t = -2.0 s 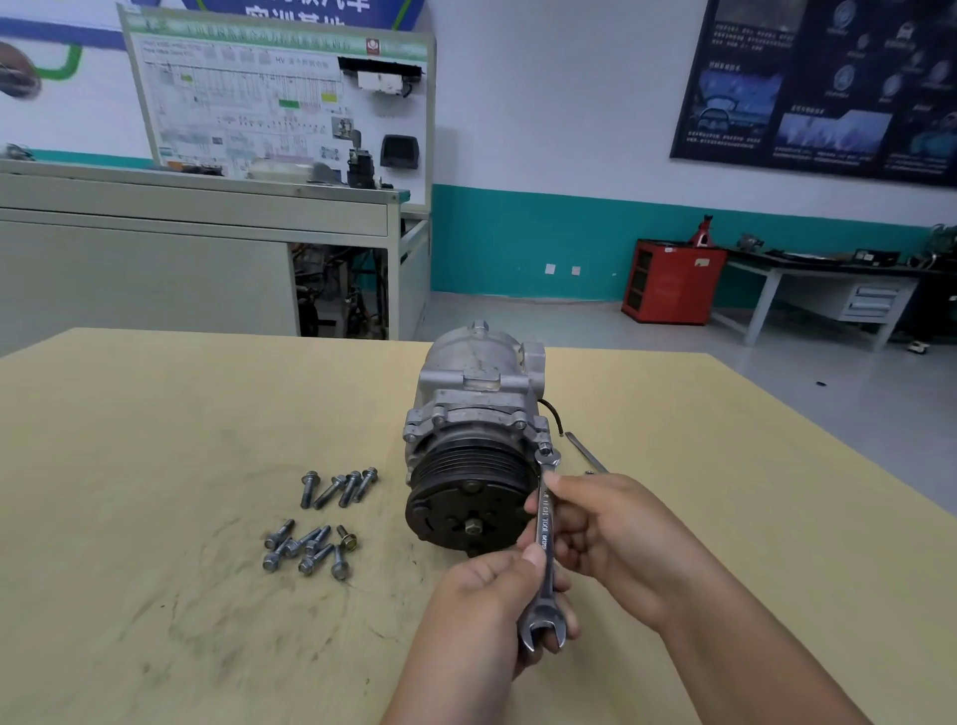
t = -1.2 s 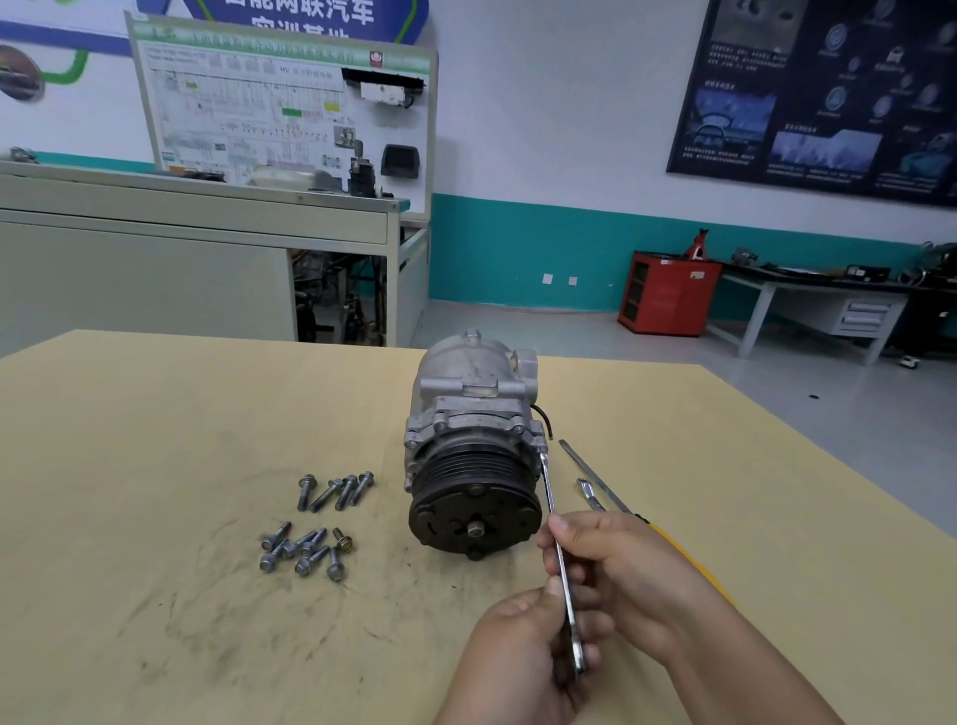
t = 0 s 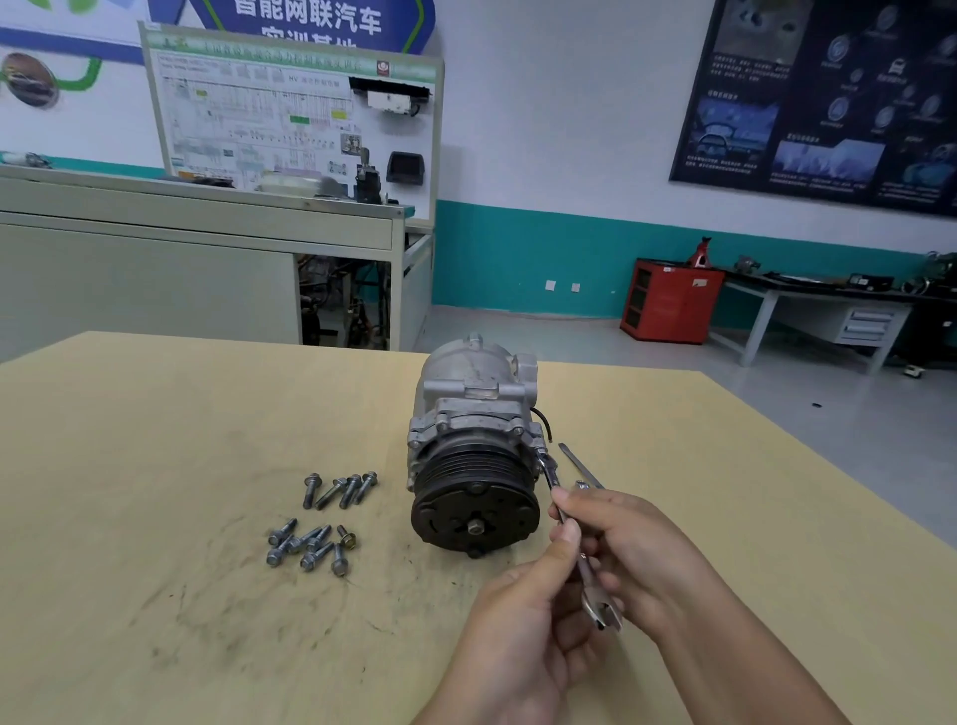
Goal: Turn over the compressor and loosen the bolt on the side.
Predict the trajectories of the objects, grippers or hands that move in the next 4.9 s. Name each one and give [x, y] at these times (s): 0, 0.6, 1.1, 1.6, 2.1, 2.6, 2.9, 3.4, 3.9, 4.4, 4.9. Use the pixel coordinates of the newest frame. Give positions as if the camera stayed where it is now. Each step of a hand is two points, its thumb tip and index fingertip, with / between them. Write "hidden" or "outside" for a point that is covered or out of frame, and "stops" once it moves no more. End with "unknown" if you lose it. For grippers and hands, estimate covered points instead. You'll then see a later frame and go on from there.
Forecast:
silver open-end wrench: [577, 541] [555, 542] [597, 529] [593, 538] [591, 534] [587, 539] [587, 543] [594, 528] [596, 533] [606, 525] [585, 535]
left hand: [586, 521]/[615, 561] [556, 545]/[582, 580] [604, 517]/[647, 551] [625, 548]/[641, 579] [603, 538]/[633, 573] [595, 546]/[623, 586] [599, 551]/[627, 591] [616, 539]/[638, 574] [625, 541]/[639, 580] [629, 524]/[645, 549] [591, 524]/[636, 558]
right hand: [543, 497]/[556, 523] [543, 497]/[526, 528] [555, 485]/[578, 515] [552, 491]/[571, 528] [564, 499]/[541, 521] [560, 505]/[540, 526] [558, 504]/[535, 530] [565, 489]/[540, 514] [566, 496]/[545, 524] [566, 488]/[554, 519] [548, 485]/[573, 519]

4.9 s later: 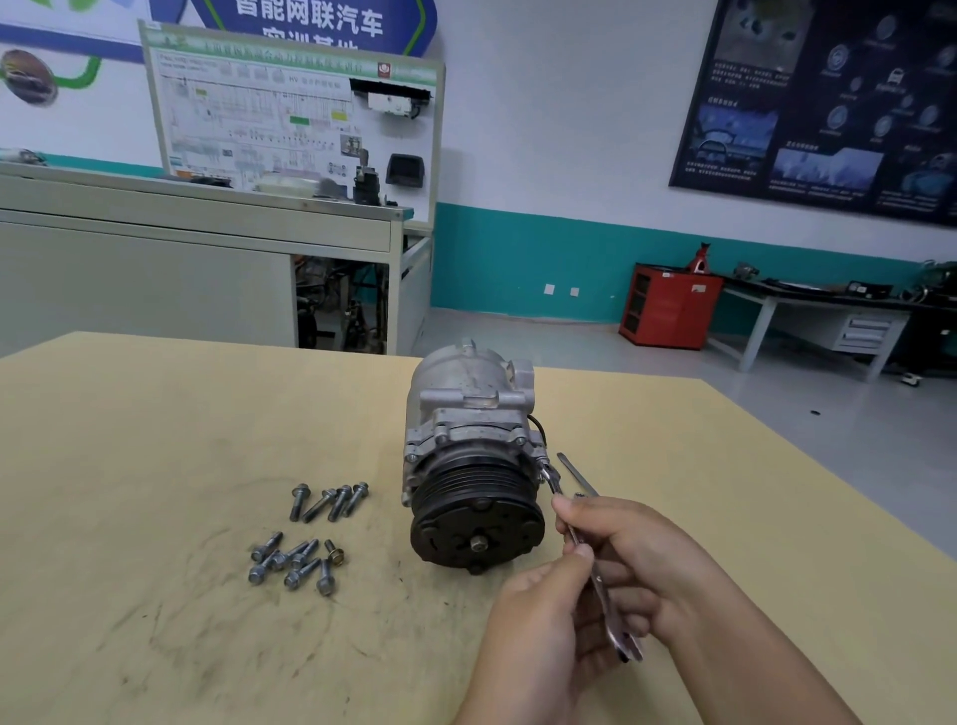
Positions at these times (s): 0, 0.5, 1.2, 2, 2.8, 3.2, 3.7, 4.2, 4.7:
silver open-end wrench: [585, 556] [563, 562] [595, 554] [603, 563] [594, 551] [575, 552] [575, 562] [601, 552] [607, 543]
left hand: [591, 544]/[639, 585] [560, 548]/[599, 600] [624, 561]/[660, 605] [608, 562]/[648, 603] [622, 536]/[638, 575] [585, 546]/[621, 584] [578, 552]/[601, 578] [621, 554]/[651, 587] [614, 539]/[646, 545]
right hand: [545, 502]/[572, 539] [546, 498]/[544, 541] [559, 513]/[566, 544] [572, 519]/[548, 545] [560, 501]/[560, 533] [557, 502]/[543, 534] [554, 513]/[550, 546] [554, 513]/[580, 537] [567, 504]/[567, 522]

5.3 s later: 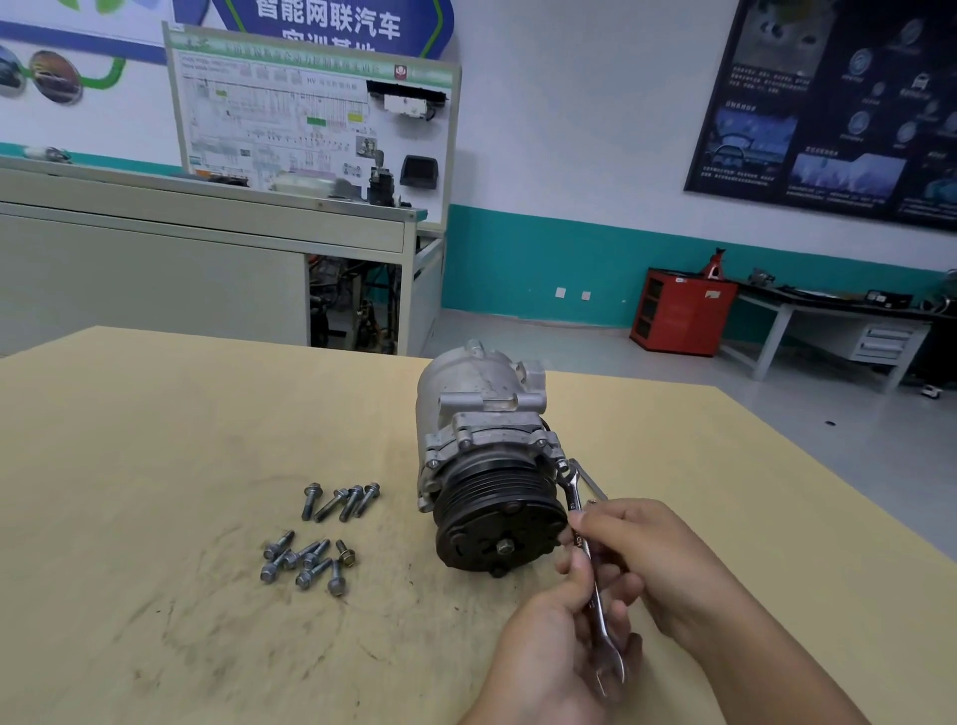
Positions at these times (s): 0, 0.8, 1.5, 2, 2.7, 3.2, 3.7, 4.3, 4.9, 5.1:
silver open-end wrench: [589, 571] [615, 566] [627, 553] [624, 548] [628, 550] [595, 560] [595, 563] [628, 548] [632, 550] [637, 548]
left hand: [597, 545]/[634, 585] [627, 564]/[650, 583] [627, 541]/[666, 568] [629, 546]/[658, 562] [638, 542]/[677, 565] [616, 556]/[644, 601] [608, 553]/[637, 597] [642, 551]/[678, 564] [657, 556]/[681, 569] [661, 557]/[688, 561]
right hand: [565, 516]/[564, 545] [572, 528]/[603, 549] [589, 505]/[581, 536] [589, 493]/[586, 526] [581, 501]/[594, 528] [576, 509]/[558, 544] [575, 525]/[571, 547] [583, 511]/[611, 531] [589, 508]/[579, 544] [590, 506]/[581, 542]

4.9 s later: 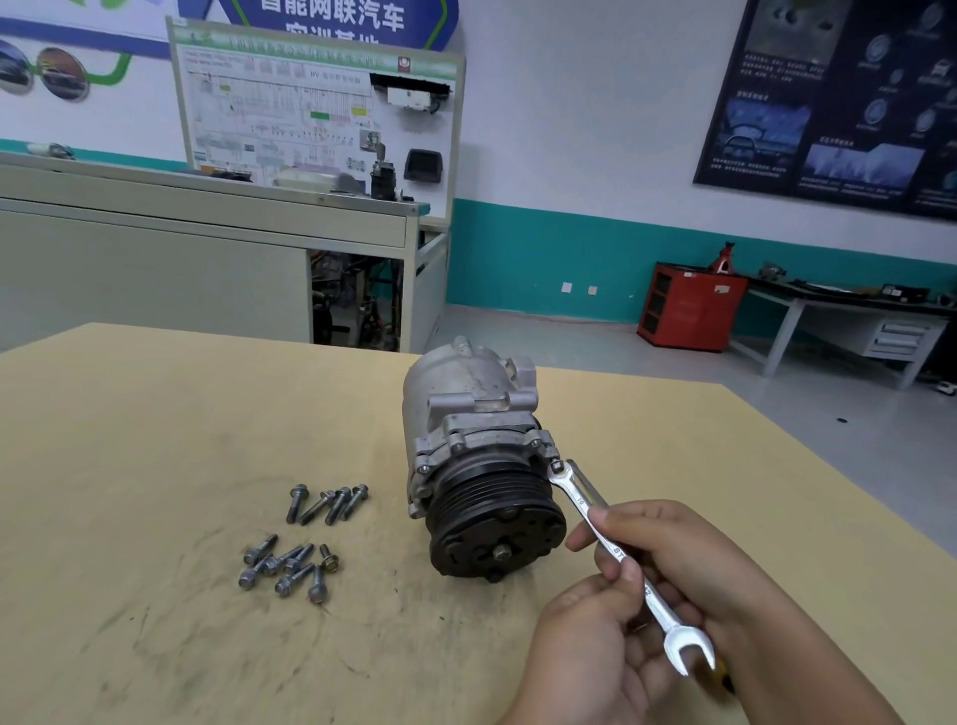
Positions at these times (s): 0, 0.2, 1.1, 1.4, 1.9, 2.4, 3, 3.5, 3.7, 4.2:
silver open-end wrench: [624, 561] [629, 558] [632, 555] [633, 555] [630, 561] [620, 559] [620, 561] [613, 566] [612, 563] [594, 569]
left hand: [650, 568]/[675, 583] [655, 568]/[683, 574] [655, 553]/[688, 571] [657, 558]/[689, 579] [643, 561]/[674, 591] [637, 560]/[671, 588] [632, 562]/[666, 588] [667, 578]/[679, 610] [658, 576]/[660, 615] [608, 566]/[637, 609]
right hand: [580, 515]/[568, 554] [582, 513]/[570, 552] [587, 516]/[578, 543] [591, 512]/[573, 544] [590, 517]/[571, 550] [585, 513]/[564, 546] [585, 513]/[562, 545] [577, 511]/[569, 544] [576, 512]/[577, 545] [578, 535]/[554, 565]

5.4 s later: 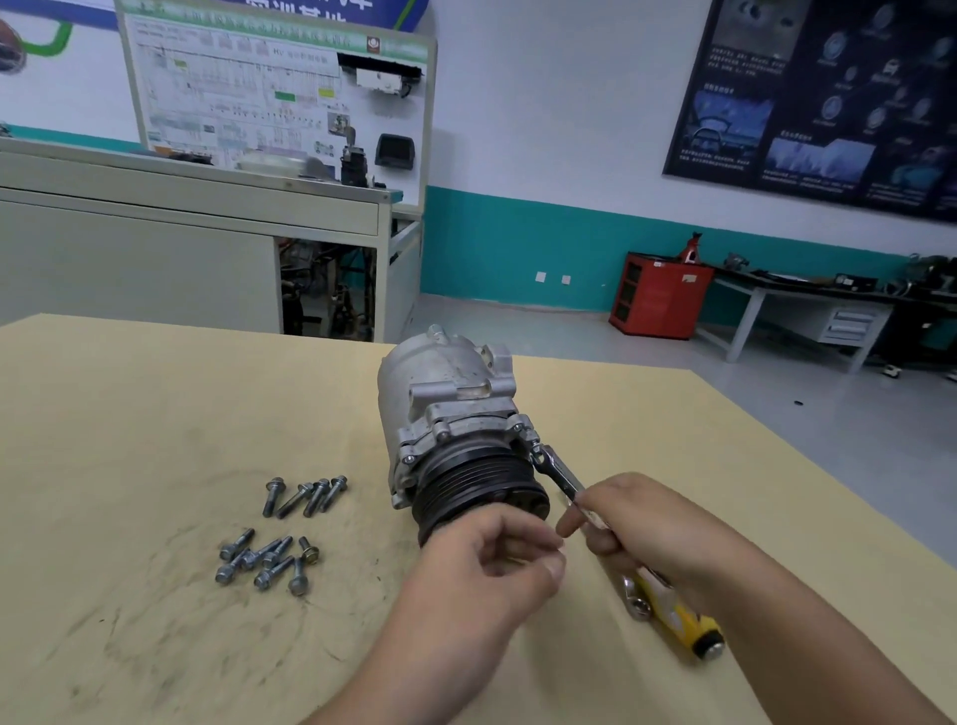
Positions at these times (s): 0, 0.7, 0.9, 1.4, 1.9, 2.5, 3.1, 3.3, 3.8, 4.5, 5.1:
silver open-end wrench: [601, 523] [583, 525] [592, 530] [602, 540] [602, 514] [594, 519] [603, 529] [600, 529] [585, 533] [599, 511] [610, 524]
left hand: [583, 588]/[574, 561] [491, 520]/[451, 399] [484, 519]/[446, 405] [480, 520]/[443, 405] [475, 524]/[439, 398] [478, 514]/[437, 398] stops
right hand: [579, 502]/[558, 535] [565, 505]/[562, 535] [573, 501]/[565, 543] [576, 507]/[581, 542] [574, 493]/[584, 530] [582, 484]/[587, 534] [567, 507]/[568, 526] [563, 503]/[568, 523] [561, 512]/[575, 541] [572, 494]/[592, 530] [581, 496]/[575, 536]

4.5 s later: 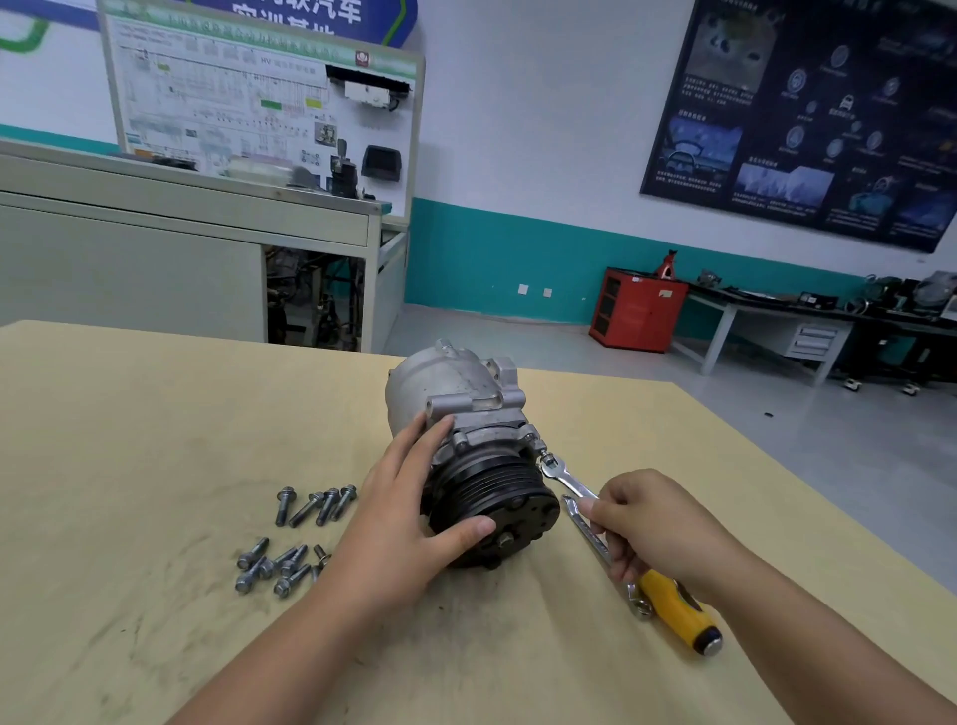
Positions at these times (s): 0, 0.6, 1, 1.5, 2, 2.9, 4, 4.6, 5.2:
silver open-end wrench: [604, 516] [615, 527] [607, 535] [595, 551] [603, 510] [582, 484] [579, 484] [600, 476] [528, 506]
silver flange bolt: [546, 459] [546, 459] [546, 459] [546, 459] [546, 459] [541, 453] [544, 455] [551, 447] [485, 487]
left hand: [491, 520]/[456, 410] [490, 518]/[454, 410] [492, 518]/[455, 410] [492, 519]/[457, 410] [494, 521]/[458, 409] [492, 523]/[459, 413] [491, 525]/[466, 415] [500, 526]/[467, 415] [485, 487]/[489, 485]
right hand: [578, 500]/[598, 533] [586, 501]/[583, 539] [565, 508]/[572, 521] [560, 519]/[591, 531] [582, 487]/[584, 510] [541, 455]/[551, 479] [538, 454]/[531, 477] [554, 451]/[555, 469] [492, 506]/[489, 451]

